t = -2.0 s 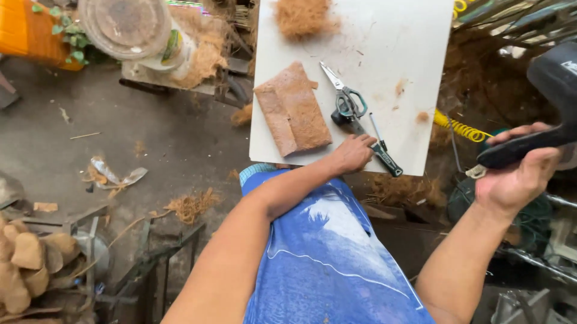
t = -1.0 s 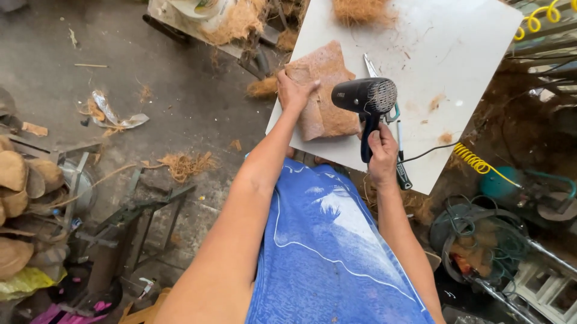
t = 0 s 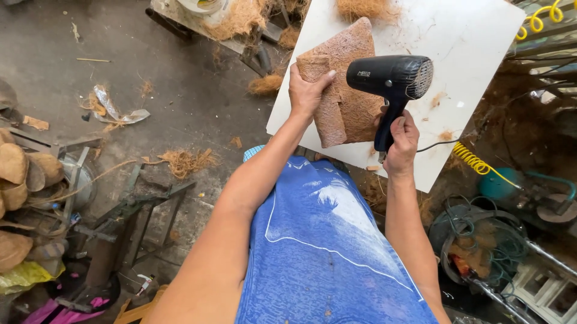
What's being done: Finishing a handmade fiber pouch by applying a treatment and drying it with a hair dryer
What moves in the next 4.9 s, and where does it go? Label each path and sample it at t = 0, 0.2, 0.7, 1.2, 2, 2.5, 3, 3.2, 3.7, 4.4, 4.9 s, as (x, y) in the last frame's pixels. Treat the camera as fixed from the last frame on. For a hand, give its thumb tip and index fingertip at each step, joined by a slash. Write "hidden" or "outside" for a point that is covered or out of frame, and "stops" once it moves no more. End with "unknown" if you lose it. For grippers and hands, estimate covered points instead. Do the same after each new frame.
brown fiber pouch: (341, 86) (344, 86) (342, 68) (341, 58) (345, 40) stops
black hair dryer: (390, 86) (397, 88) (402, 95) (410, 105) (425, 99) (434, 92) (425, 92) (425, 93) (435, 95) (441, 93) (441, 94)
left hand: (335, 71)/(307, 62) (338, 70)/(313, 63) (330, 65)/(307, 63) (309, 57)/(295, 62) (315, 59)/(314, 63) (317, 58)/(316, 60) (316, 58)/(315, 61) stops
right hand: (402, 114)/(383, 106) (407, 118)/(389, 109) (413, 124)/(397, 116) (417, 135)/(401, 126) (423, 129)/(409, 118) (431, 124)/(414, 115) (425, 124)/(409, 114) (424, 125)/(410, 115) (432, 125)/(417, 116) (438, 123)/(424, 112) (440, 123)/(424, 114)

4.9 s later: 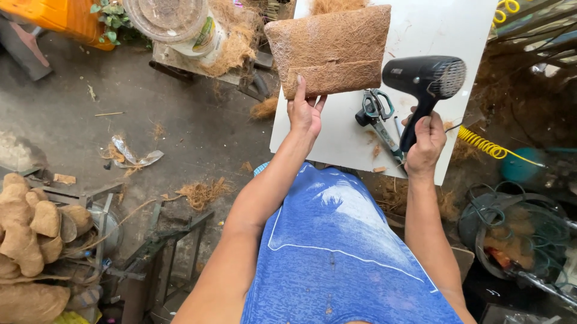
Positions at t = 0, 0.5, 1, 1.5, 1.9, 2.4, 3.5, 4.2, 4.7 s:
brown fiber pouch: (330, 51) (331, 55) (341, 82) (329, 105) (324, 111) (324, 113) (317, 55) (323, 51) (321, 55)
black hair dryer: (425, 86) (408, 84) (404, 60) (412, 61) (400, 67) (402, 64) (387, 90) (386, 86) (376, 88)
left hand: (300, 76)/(302, 80) (301, 76)/(302, 80) (334, 75)/(320, 60) (331, 62)/(311, 40) (332, 68)/(324, 65) (335, 72)/(316, 50) (275, 60)/(279, 59) (281, 60)/(291, 60) (301, 58)/(296, 59)
right hand: (429, 113)/(413, 108) (411, 114)/(399, 109) (411, 97)/(398, 91) (420, 99)/(411, 93) (415, 102)/(405, 97) (416, 99)/(406, 96) (397, 118)/(387, 117) (393, 113)/(383, 112) (387, 117)/(379, 114)

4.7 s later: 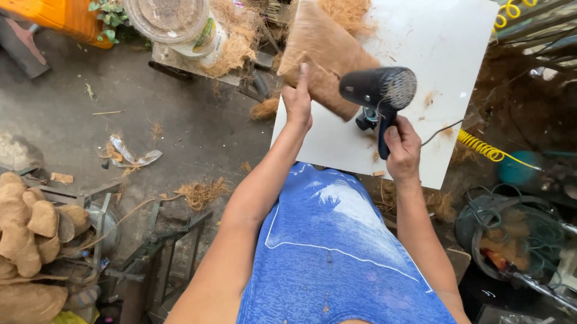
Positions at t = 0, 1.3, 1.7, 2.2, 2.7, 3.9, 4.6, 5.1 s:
brown fiber pouch: (325, 59) (306, 126) (312, 128) (309, 121) (306, 112) (313, 111) (326, 111) (323, 110)
black hair dryer: (380, 95) (398, 93) (397, 88) (402, 91) (368, 113) (369, 75) (375, 64) (379, 57)
left hand: (305, 63)/(299, 63) (335, 91)/(326, 92) (334, 92)/(326, 94) (331, 111)/(329, 98) (306, 142)/(322, 134) (304, 111)/(294, 92) (305, 96)/(302, 81) (309, 95)/(305, 78)
right hand: (390, 123)/(382, 120) (414, 121)/(402, 122) (411, 117)/(398, 116) (414, 119)/(399, 117) (384, 137)/(375, 136) (381, 106)/(365, 104) (385, 98)/(369, 96) (385, 92)/(369, 92)

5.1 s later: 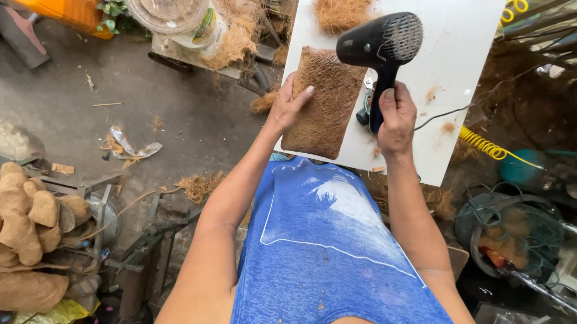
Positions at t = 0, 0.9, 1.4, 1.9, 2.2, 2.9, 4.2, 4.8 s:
brown fiber pouch: (324, 103) (324, 95) (321, 93) (320, 86) (323, 73) (327, 76) (337, 89) (336, 89)
black hair dryer: (381, 50) (383, 52) (375, 73) (389, 60) (383, 76) (392, 77) (454, 45) (452, 45)
left hand: (309, 89)/(306, 71) (304, 81)/(300, 67) (303, 84)/(296, 70) (320, 99)/(307, 70) (316, 98)/(308, 72) (317, 100)/(312, 71) (315, 92)/(313, 72) (316, 92)/(314, 69)
right hand: (386, 86)/(371, 85) (391, 88)/(375, 89) (385, 103)/(373, 103) (400, 96)/(382, 95) (399, 106)/(382, 109) (405, 110)/(387, 110) (458, 82)/(438, 84) (459, 83)/(446, 94)

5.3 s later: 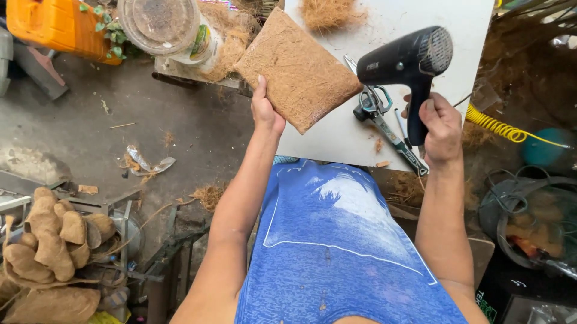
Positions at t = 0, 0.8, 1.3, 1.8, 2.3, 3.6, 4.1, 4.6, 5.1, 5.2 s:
brown fiber pouch: (298, 70) (297, 73) (310, 79) (308, 102) (316, 104) (322, 96) (343, 86) (362, 100) (381, 91) (380, 96)
black hair dryer: (408, 65) (386, 89) (394, 71) (412, 60) (399, 78) (410, 79) (415, 78) stops
left hand: (261, 79)/(263, 73) (257, 82)/(268, 81) (289, 81)/(275, 67) (286, 100)/(277, 82) (302, 101)/(286, 85) (307, 96)/(296, 83) (325, 96)/(314, 73) (332, 108)/(333, 85) (385, 103)/(387, 55) (381, 101)/(382, 64)
right hand: (425, 97)/(410, 95) (406, 114)/(391, 114) (408, 102)/(391, 101) (412, 87)/(421, 78) (384, 90)/(385, 86) (418, 111)/(420, 98) (415, 91)/(427, 74) (425, 49)/(416, 41) (393, 85)/(417, 53) (390, 84)/(403, 64)

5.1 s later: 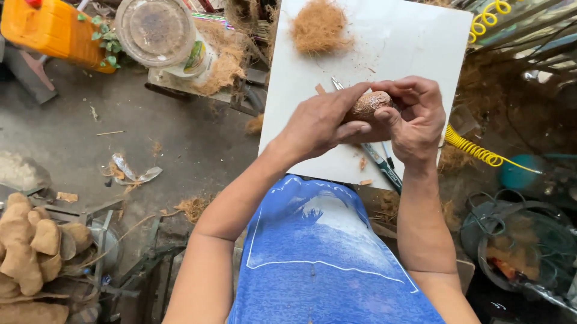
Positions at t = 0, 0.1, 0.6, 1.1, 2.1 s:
brown fiber pouch: (365, 117) (364, 121) (356, 98) (351, 80) (343, 123)
left hand: (369, 128)/(371, 84) (365, 126)/(367, 92) (336, 144)/(344, 128) (296, 112)/(282, 89) (308, 98)/(300, 97)
right hand: (375, 113)/(397, 85) (373, 111)/(385, 94) (465, 96)/(433, 90) (401, 115)/(428, 103) (386, 105)/(391, 90)

